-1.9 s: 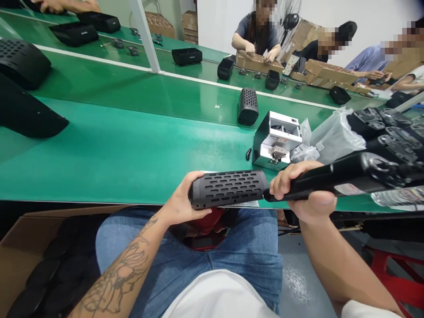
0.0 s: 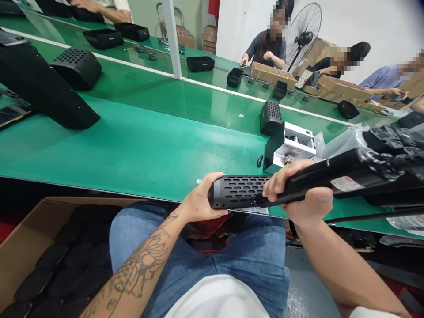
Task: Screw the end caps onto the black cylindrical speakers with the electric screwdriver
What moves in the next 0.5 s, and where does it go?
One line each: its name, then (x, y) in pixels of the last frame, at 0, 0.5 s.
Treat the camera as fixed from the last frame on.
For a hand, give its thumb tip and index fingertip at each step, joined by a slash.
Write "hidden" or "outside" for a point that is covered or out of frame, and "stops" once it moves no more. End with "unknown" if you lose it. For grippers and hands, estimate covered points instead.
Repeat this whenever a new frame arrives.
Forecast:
black electric screwdriver: (328, 178) (317, 178)
right hand: (326, 193)/(294, 177) (310, 200)/(285, 183)

